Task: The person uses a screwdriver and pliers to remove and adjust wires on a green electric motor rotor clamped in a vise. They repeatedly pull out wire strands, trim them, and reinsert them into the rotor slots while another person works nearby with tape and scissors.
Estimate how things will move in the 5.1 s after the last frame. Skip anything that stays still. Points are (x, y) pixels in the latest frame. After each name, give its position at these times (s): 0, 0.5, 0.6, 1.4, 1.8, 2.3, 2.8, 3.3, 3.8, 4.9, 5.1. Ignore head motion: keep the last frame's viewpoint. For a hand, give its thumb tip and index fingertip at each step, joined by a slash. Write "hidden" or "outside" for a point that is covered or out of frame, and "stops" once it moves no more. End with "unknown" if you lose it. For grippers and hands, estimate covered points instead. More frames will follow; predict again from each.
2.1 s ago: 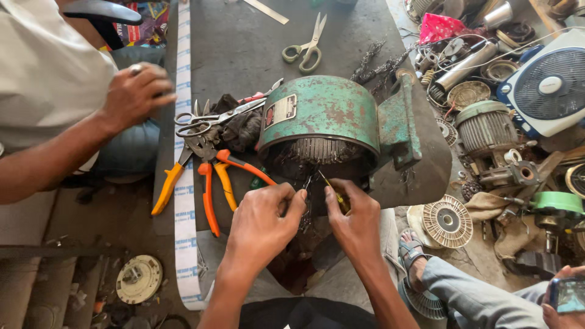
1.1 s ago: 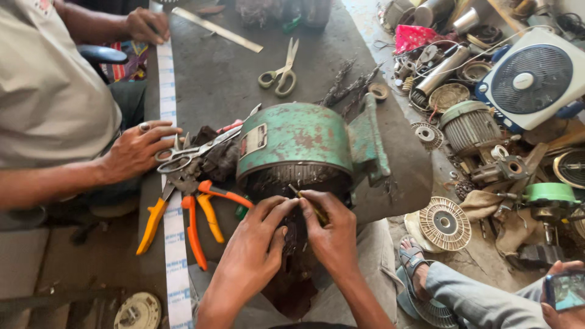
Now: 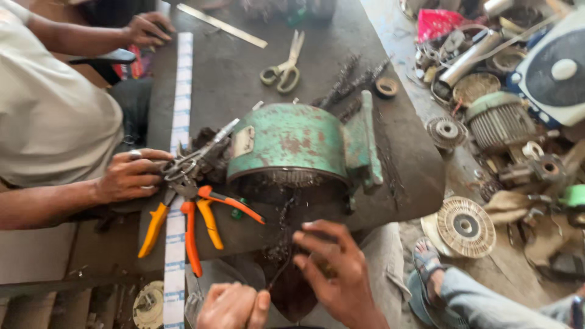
small yellow-handled screwdriver: (332, 263) (344, 293) (353, 297) (433, 302) (462, 262) (413, 197) (334, 225) (320, 217) (317, 214) (317, 216) (295, 207)
thin dark wire strand: (279, 272) (300, 296) (302, 293) hidden hidden hidden hidden hidden hidden hidden hidden
left hand: (263, 285)/(252, 299) (261, 297)/(235, 298) (265, 301)/(242, 299) (244, 250)/(245, 229) (237, 248)/(233, 245) (250, 258)/(245, 253) (277, 223)/(268, 209) (299, 238)/(291, 236) (302, 248)/(297, 244) (286, 214)/(278, 207) (285, 219)/(276, 205)
right hand: (300, 259)/(301, 238) (345, 286)/(340, 274) (361, 290)/(350, 278) (422, 295)/(416, 279) (444, 250)/(448, 241) (406, 194)/(410, 190) (339, 235)/(335, 222) (312, 214)/(317, 199) (308, 207)/(310, 196) (307, 208)/(309, 200) (301, 212)/(296, 203)

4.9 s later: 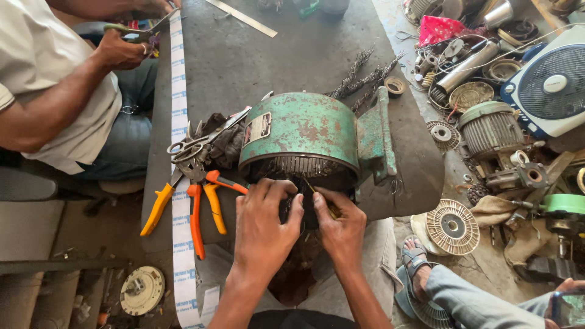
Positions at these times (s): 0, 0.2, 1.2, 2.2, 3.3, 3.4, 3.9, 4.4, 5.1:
small yellow-handled screwdriver: (326, 204) (305, 193) (348, 237) (350, 247) (436, 249) (401, 280) (383, 275) (479, 273) (412, 212)
thin dark wire strand: hidden hidden hidden (322, 226) hidden hidden (348, 261) hidden hidden
left hand: (299, 199)/(292, 191) (297, 203)/(289, 190) (312, 178)/(302, 181) (311, 224)/(308, 221) (322, 264)/(321, 259) (322, 265)/(322, 260) (306, 270)/(309, 263) (225, 206)/(228, 196) (279, 229)/(272, 215)
right hand: (318, 195)/(319, 187) (311, 198)/(307, 189) (342, 235)/(341, 224) (331, 242)/(332, 234) (402, 236)/(414, 223) (374, 265)/(369, 243) (403, 278)/(383, 255) (459, 256)/(463, 248) (398, 195)/(400, 192)

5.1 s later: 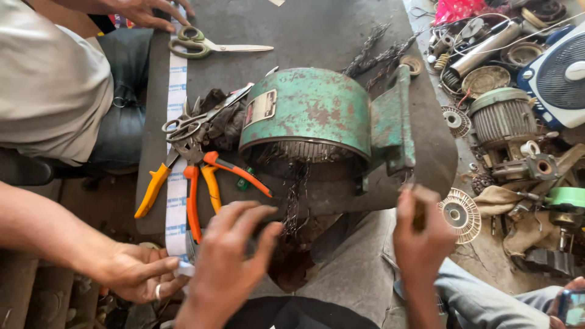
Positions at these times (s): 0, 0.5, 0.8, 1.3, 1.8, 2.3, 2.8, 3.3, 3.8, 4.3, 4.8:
small yellow-handled screwdriver: (419, 212) (321, 199) (334, 200) (323, 191) (322, 187) (308, 173) (317, 190) (317, 191) (355, 223) (365, 297) (405, 295)
thin dark wire strand: hidden hidden hidden hidden hidden hidden hidden hidden (310, 191) (319, 273) (337, 263)
left hand: (279, 227)/(271, 212) (287, 219)/(282, 212) (282, 209)/(280, 202) (291, 184)/(297, 168) (293, 190)/(296, 165) (295, 191)/(297, 166) (296, 199)/(293, 165) (311, 198)/(305, 180) (308, 226)/(305, 220) (291, 304)/(288, 292) (261, 269)/(276, 259)
right hand: (405, 194)/(407, 191) (304, 197)/(305, 194) (323, 202)/(328, 195) (314, 186)/(318, 175) (313, 182)/(318, 172) (307, 185)/(314, 177) (313, 184)/(315, 175) (318, 192)/(316, 183) (340, 218)/(343, 209) (369, 285)/(342, 259) (414, 290)/(392, 257)

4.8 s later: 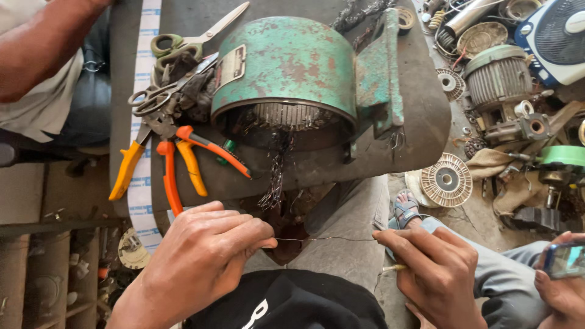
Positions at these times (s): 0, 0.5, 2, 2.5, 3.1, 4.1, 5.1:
small yellow-handled screwdriver: (395, 268) (466, 225) (326, 176) (334, 195) (312, 170) (332, 202) (330, 231)
thin dark wire strand: hidden hidden hidden hidden hidden (296, 165) (292, 233)
left hand: (245, 247)/(259, 237) (200, 188)/(203, 185) (290, 214)/(292, 205) (282, 204)/(274, 190) (272, 200)/(272, 187) (303, 167)/(287, 171) (273, 264)/(252, 268)
right hand: (404, 263)/(382, 230) (446, 207)/(452, 196) (300, 175)/(297, 172) (310, 189)/(312, 184) (302, 162)/(305, 147) (318, 184)/(318, 174) (338, 216)/(315, 202)

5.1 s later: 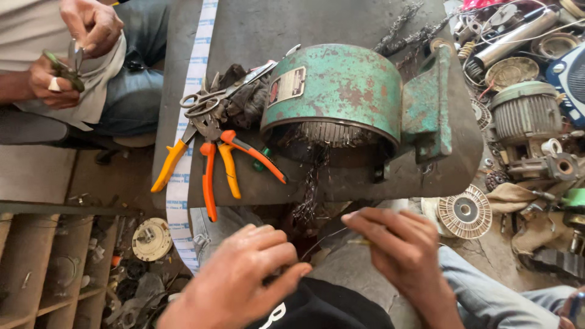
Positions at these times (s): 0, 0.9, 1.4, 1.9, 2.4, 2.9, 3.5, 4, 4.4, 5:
small yellow-handled screwdriver: (361, 241) (436, 279) (417, 279) (466, 196) (442, 211) (342, 193) (346, 187) (335, 165) (324, 163) (357, 202)
thin dark wire strand: (324, 239) (368, 245) hidden hidden hidden hidden hidden hidden hidden hidden
left hand: (306, 268)/(285, 270) (339, 231)/(315, 216) (326, 232)/(295, 216) (294, 217)/(281, 212) (290, 209)/(285, 202) (321, 166)/(310, 154) (320, 169)/(305, 162) (321, 170)/(311, 154) (321, 169)/(316, 152) (316, 190)/(307, 203)
right hand: (369, 227)/(349, 212) (414, 274)/(408, 264) (405, 280)/(414, 281) (453, 193)/(460, 196) (423, 191)/(427, 188) (328, 189)/(334, 178) (341, 175)/(343, 161) (337, 162)/(338, 157) (332, 166)/(326, 163) (353, 208)/(352, 200)

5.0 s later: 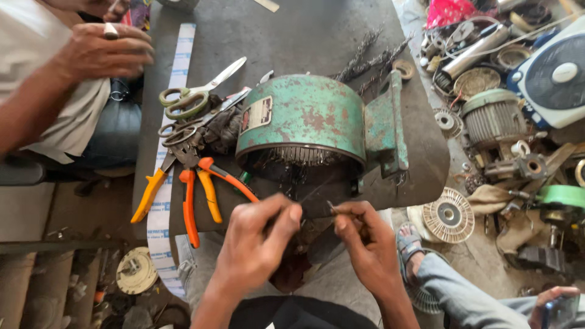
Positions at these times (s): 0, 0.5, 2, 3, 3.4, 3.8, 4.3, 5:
small yellow-handled screwdriver: (340, 215) (325, 243) (468, 220) (438, 281) (425, 291) (469, 229) (442, 190) (329, 193)
thin dark wire strand: (315, 190) (293, 231) hidden (401, 235) (379, 244) hidden hidden hidden
left hand: (299, 205)/(292, 217) (276, 209)/(289, 221) (201, 192)/(209, 188) (402, 211)/(406, 222) (346, 163)/(359, 184) (285, 155)/(300, 155) (265, 199)/(270, 191) (297, 190)/(292, 175)
right hand: (337, 221)/(336, 212) (302, 245)/(301, 238) (451, 209)/(451, 204) (408, 270)/(407, 262) (399, 285)/(403, 271) (448, 214)/(448, 210) (431, 174)/(436, 173) (317, 180)/(322, 175)

